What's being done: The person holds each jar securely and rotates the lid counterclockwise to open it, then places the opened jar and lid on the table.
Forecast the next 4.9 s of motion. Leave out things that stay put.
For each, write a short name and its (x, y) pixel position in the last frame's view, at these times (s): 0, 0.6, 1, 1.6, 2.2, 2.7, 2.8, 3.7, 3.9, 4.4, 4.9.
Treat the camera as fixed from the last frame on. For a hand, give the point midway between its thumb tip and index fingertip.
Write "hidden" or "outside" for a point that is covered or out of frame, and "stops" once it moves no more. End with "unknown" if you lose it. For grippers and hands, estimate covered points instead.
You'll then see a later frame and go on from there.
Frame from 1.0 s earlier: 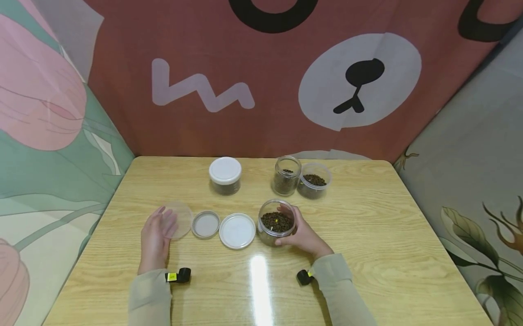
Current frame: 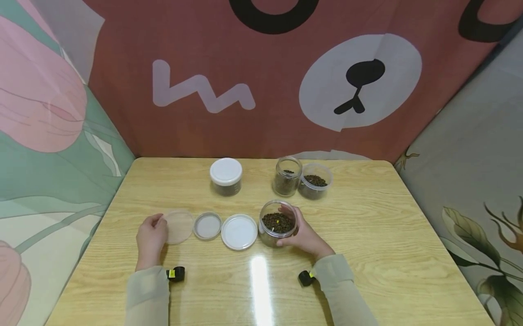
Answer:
wide clear jar of dark beans: (278, 224) (278, 224) (278, 224) (279, 224) (279, 223) (279, 222) (280, 221) (270, 198) (265, 195) (258, 192) (257, 192)
left hand: (162, 218) (161, 223) (162, 220) (165, 220) (168, 221) (172, 216) (179, 213) (262, 199) (260, 196) (255, 191) (252, 191)
right hand: (281, 224) (281, 224) (281, 224) (282, 223) (283, 223) (283, 221) (284, 220) (275, 198) (271, 196) (264, 193) (263, 193)

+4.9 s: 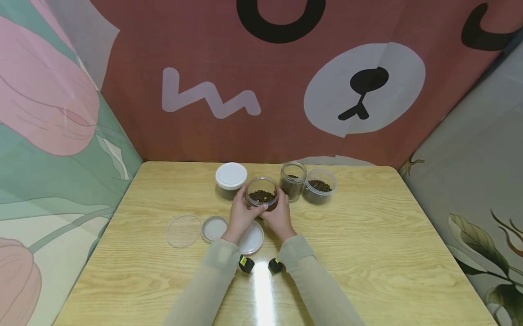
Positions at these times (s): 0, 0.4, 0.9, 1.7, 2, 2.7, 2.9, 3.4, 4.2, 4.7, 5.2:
wide clear jar of dark beans: (261, 196) (263, 194) (263, 191) (264, 185) (264, 183) stops
left hand: (257, 195) (258, 194) (258, 193) (256, 190) (256, 190) (257, 188) (256, 188) (238, 183) (220, 177) (221, 181) (221, 185)
right hand: (268, 197) (268, 195) (271, 195) (271, 191) (271, 191) (272, 188) (271, 190) (259, 198) (245, 188) (242, 192) (242, 194)

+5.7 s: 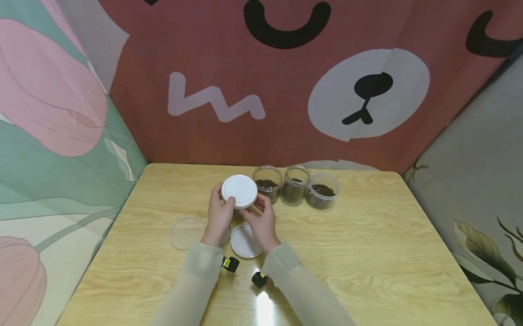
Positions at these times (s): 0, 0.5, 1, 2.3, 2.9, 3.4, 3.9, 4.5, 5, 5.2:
white screw lid: (239, 191) (261, 201) (279, 208) (284, 213) (284, 214) (285, 213) (288, 212) stops
short clear jar of dark beans: (240, 210) (260, 222) (278, 231) (284, 234) (287, 234) (289, 234) (300, 230) (301, 231) hidden hidden
left hand: (229, 191) (250, 202) (268, 209) (274, 216) (274, 216) (282, 211) (291, 212) (291, 211) (302, 219) (303, 216)
right hand: (250, 203) (271, 213) (290, 220) (295, 225) (288, 221) stops

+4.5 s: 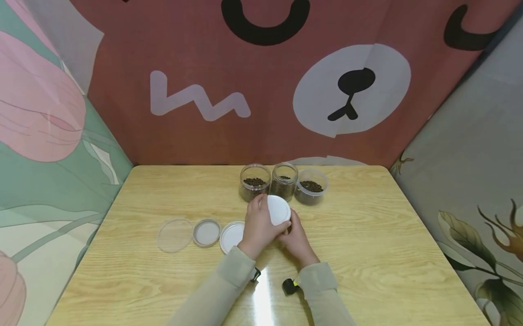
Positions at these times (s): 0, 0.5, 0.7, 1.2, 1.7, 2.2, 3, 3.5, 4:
left hand: (279, 209) (290, 216) (291, 214) (290, 211) (291, 223) (293, 214) (291, 221) (292, 216) (292, 210)

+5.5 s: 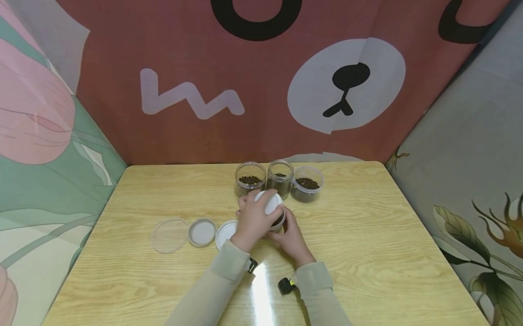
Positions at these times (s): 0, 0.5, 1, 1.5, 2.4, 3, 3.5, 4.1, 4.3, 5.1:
white screw lid: (270, 202) (261, 202) (245, 203) (235, 205) (195, 206) (162, 215) (133, 224) (130, 233) (130, 233) hidden
short clear jar of dark beans: (276, 221) (269, 217) (266, 216) (266, 216) (267, 216) (267, 217) (267, 217) (267, 217) (267, 217) hidden
left hand: (281, 199) (267, 191) (247, 185) (231, 190) (184, 196) (148, 206) (117, 215) (112, 223) (115, 222) unknown

